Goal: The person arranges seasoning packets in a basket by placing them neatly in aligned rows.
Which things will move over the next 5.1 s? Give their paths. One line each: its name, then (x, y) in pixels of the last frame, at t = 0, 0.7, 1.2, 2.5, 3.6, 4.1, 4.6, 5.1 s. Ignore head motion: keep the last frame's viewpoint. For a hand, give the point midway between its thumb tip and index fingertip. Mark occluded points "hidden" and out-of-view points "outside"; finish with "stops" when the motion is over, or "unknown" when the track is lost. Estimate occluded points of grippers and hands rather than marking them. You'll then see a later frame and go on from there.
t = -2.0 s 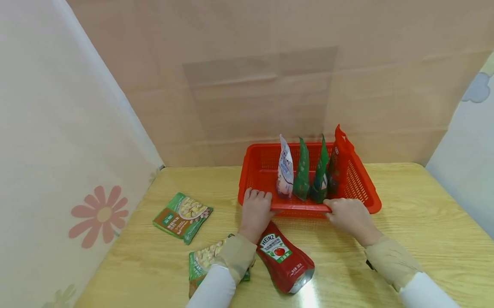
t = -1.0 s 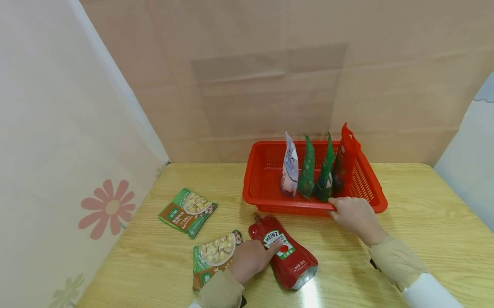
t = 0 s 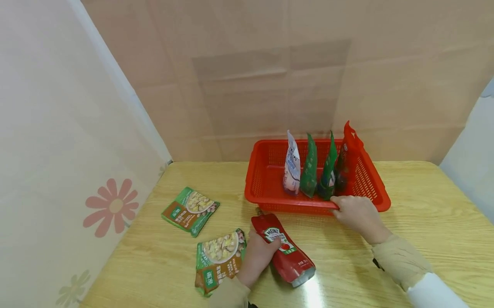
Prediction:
red Heinz ketchup pouch: (283, 249) (282, 250) (284, 259) (278, 222) (298, 244) (301, 236) (309, 211) (309, 209)
left hand: (276, 239) (281, 243) (285, 254) (275, 213) (298, 228) (295, 226) (300, 233) (293, 230)
right hand: (340, 209) (340, 211) (341, 211) (332, 212) (309, 215) (316, 212) (335, 197) (334, 198)

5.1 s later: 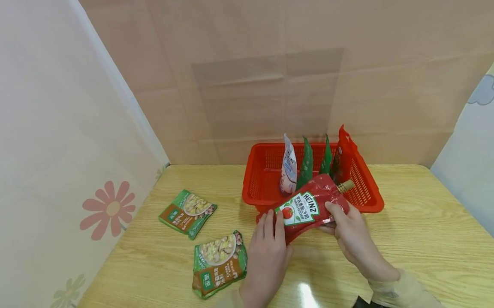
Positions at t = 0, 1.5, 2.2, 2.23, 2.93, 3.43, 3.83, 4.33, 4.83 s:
red Heinz ketchup pouch: (306, 210) (276, 198) (264, 177) (264, 175) (266, 166) (268, 164) (270, 167) stops
left hand: (290, 231) (272, 219) (267, 189) (267, 187) (271, 173) (269, 172) (272, 178) (274, 185) (272, 178)
right hand: (329, 199) (336, 216) (344, 214) stops

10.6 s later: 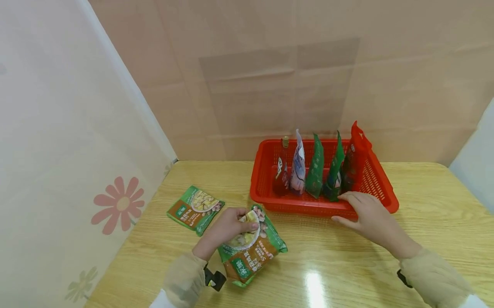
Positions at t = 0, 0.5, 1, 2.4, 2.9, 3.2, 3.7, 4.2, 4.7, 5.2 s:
green and brown seasoning packet: (249, 245) (265, 251) (275, 258) (297, 215) (287, 218) (288, 216) (291, 210) (282, 215) (270, 225) (269, 228)
left hand: (261, 228) (278, 232) (288, 240) (281, 220) (271, 215) (271, 213) (271, 212) (282, 215) (282, 222) (276, 227)
right hand: (342, 211) (308, 241) (302, 257) (312, 238) (319, 239) (319, 240) (320, 237) (310, 242) (297, 255) (338, 213)

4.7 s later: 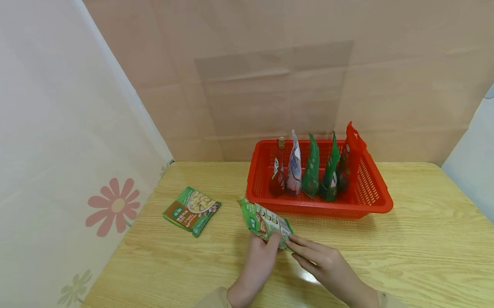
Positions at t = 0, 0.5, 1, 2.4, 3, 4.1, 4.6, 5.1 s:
green and brown seasoning packet: (267, 225) (266, 228) (257, 223) (261, 160) (266, 160) (272, 166) stops
left hand: (279, 222) (273, 227) (260, 220) (263, 161) (269, 160) (276, 176) unknown
right hand: (294, 255) (334, 212) (351, 211) stops

